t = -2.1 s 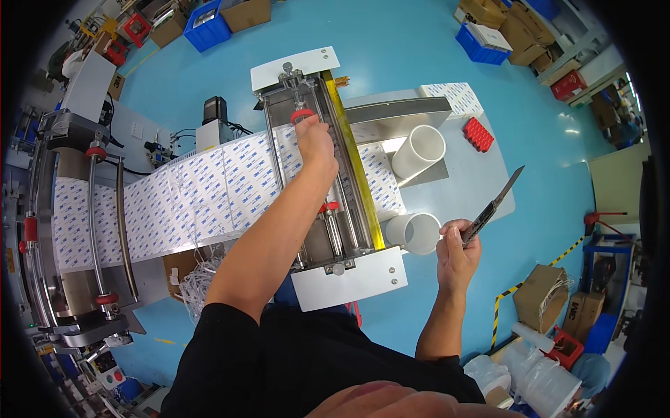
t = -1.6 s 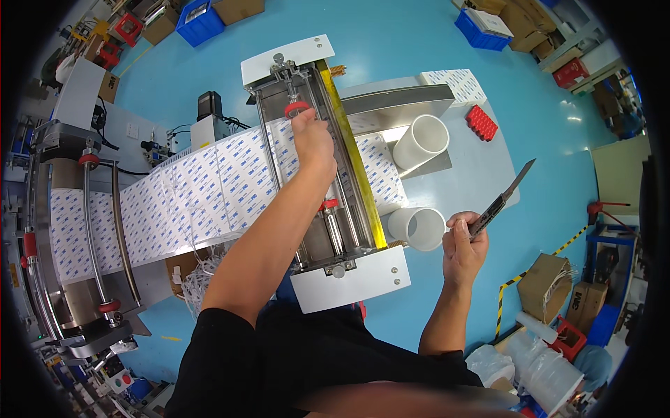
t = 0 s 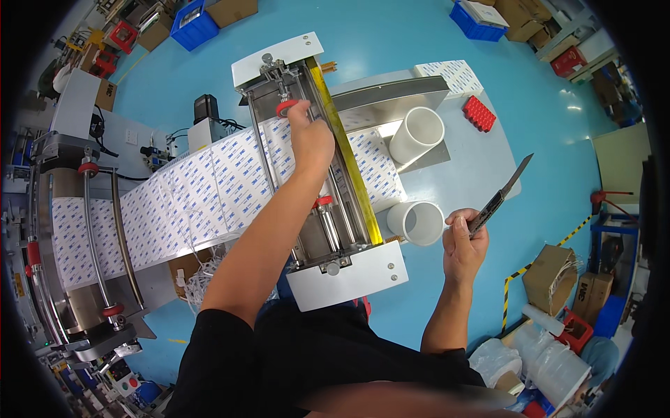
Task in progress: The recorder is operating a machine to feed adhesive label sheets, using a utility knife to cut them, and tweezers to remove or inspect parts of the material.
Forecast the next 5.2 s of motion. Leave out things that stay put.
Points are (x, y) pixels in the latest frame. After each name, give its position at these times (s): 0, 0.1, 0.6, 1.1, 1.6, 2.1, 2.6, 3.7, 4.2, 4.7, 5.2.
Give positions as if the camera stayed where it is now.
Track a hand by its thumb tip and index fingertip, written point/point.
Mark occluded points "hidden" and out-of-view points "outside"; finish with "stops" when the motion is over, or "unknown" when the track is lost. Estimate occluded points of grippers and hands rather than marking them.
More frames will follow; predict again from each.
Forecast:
left hand: (317, 122)/(306, 103) (317, 118)/(307, 100) (307, 114)/(301, 101) (296, 117)/(298, 107) (300, 113)/(303, 105) (300, 115)/(298, 102) (306, 114)/(297, 103) (309, 128)/(305, 113) (298, 104)/(291, 99) (306, 112)/(304, 120) (305, 99)/(303, 100)

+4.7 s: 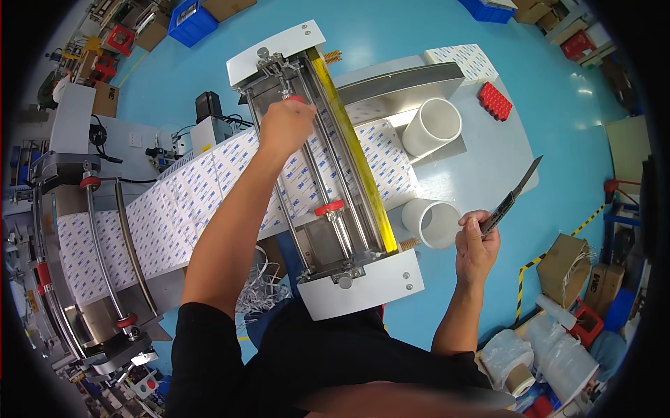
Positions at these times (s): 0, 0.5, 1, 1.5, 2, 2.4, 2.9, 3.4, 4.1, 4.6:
black utility knife: (511, 198) (509, 198) (508, 199) (506, 200) (491, 175) (410, 200) (423, 217) (449, 245) (526, 156) (498, 161)
short thin adhesive sliver: hidden hidden hidden hidden (400, 203) (364, 251) (367, 281) (367, 294) hidden hidden
left hand: (311, 107)/(309, 115) (308, 93)/(306, 94) (306, 101)/(309, 101) (302, 91)/(303, 90) (383, 203)/(392, 195) (354, 251)/(365, 243) (355, 276)/(359, 269) (340, 281)/(345, 274) (274, 303)/(261, 302) (308, 314)/(297, 305)

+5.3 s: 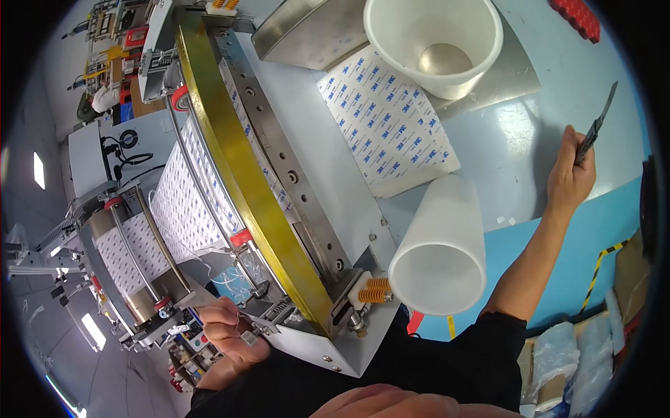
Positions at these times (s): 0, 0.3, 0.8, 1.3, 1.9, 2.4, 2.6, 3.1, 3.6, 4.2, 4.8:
black utility knife: (594, 130) (596, 129) (565, 181) (345, 165) (334, 149) (330, 115) (331, 93) outside (314, 124) (310, 120) (301, 79)
small curled adhesive scrap: hidden hidden hidden hidden hidden (247, 114) (240, 91) (246, 100) (253, 109) (250, 110) (233, 74)
left hand: (228, 346)/(237, 330) (227, 343)/(236, 331) (229, 346)/(237, 332) (227, 344)/(235, 336) (231, 340)/(237, 334) (240, 333)/(238, 334) (244, 339)/(237, 331) (240, 341)/(240, 331) (239, 348)/(239, 332) (243, 353)/(239, 332) (236, 344)/(239, 333)
right hand: (569, 128)/(564, 137) (568, 128)/(564, 139) (558, 197)/(556, 169) (412, 190)/(368, 145) (392, 179)/(347, 131) (413, 140)/(356, 93) (422, 131)/(364, 84) (402, 138)/(341, 83) (384, 147)/(338, 105) (390, 159)/(351, 117) (369, 122)/(320, 77)

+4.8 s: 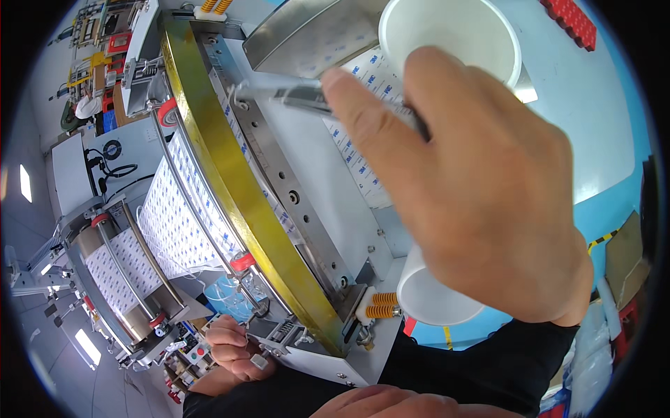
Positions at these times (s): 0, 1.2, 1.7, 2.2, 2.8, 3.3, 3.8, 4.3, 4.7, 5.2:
black utility knife: (312, 99) (309, 104) (360, 191) (381, 197) (450, 195) (225, 353) (206, 363) (203, 355) (200, 332) (208, 334)
small curled adhesive scrap: (234, 92) (235, 97) (282, 189) (291, 202) (321, 179) (205, 310) (209, 352) hidden hidden hidden
left hand: (243, 364)/(244, 353) (249, 374)/(246, 354) (247, 373)/(245, 352) (252, 365)/(245, 354) (258, 358)/(251, 348) (194, 339)/(202, 323) (201, 348)/(203, 342) (197, 341)/(199, 338) (197, 313)/(205, 310) (194, 330)/(203, 327)
right hand: (383, 148)/(335, 100) (375, 135)/(316, 93) (447, 185)/(403, 153) (441, 225)/(400, 190) (495, 246)/(485, 184) (265, 388)/(201, 381) (212, 378)/(192, 377) (207, 368)/(190, 368) (214, 349)/(188, 344) (218, 343)/(198, 344)

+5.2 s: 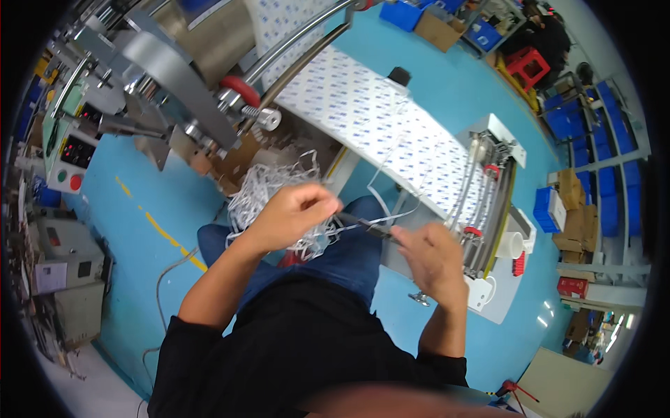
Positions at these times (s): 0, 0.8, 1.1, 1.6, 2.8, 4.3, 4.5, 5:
black utility knife: (372, 227) (359, 229) (351, 236) (339, 236) (314, 222) (221, 218) (112, 183) (53, 111)
long white paper strip: (379, 199) (379, 199) (379, 199) (379, 199) (379, 199) (379, 199) (379, 199) (361, 224)
left hand: (326, 197)/(332, 207) (264, 165)/(264, 180) (273, 171)/(274, 172) (275, 159)/(267, 167) (285, 167)/(282, 165) (231, 243)/(239, 242) (122, 198)/(129, 202) (57, 116)/(53, 120)
right hand: (406, 247)/(398, 230) (380, 258)/(378, 233) (370, 260)/(365, 238) (361, 260)/(354, 241) (326, 238)/(319, 253) (231, 236)/(224, 219) (234, 251)/(227, 231) (309, 248)/(305, 239)

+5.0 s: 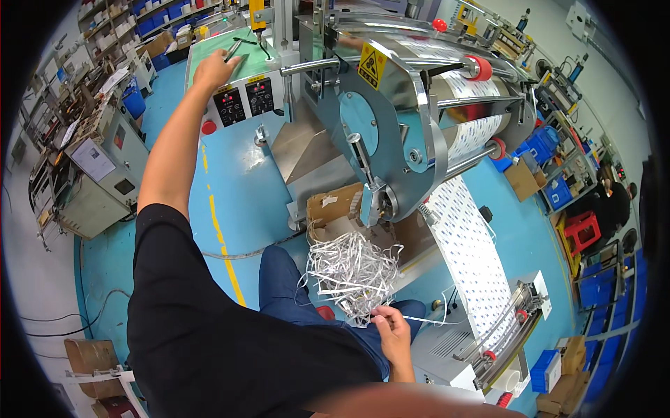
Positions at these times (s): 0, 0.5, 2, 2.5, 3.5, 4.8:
long white paper strip: (419, 320) (404, 315) (409, 294) (414, 289) (407, 257) (413, 266)
left hand: (235, 59)/(226, 56) (195, 99)/(190, 85) (479, 253)/(488, 227) (469, 242)/(466, 241) (418, 225)/(420, 217) (387, 210)/(388, 207)
right hand: (378, 317)/(377, 310) (431, 317)/(436, 316) (403, 305)/(399, 300) (404, 303)/(400, 299) (468, 351)/(480, 335) (473, 308)/(483, 293)

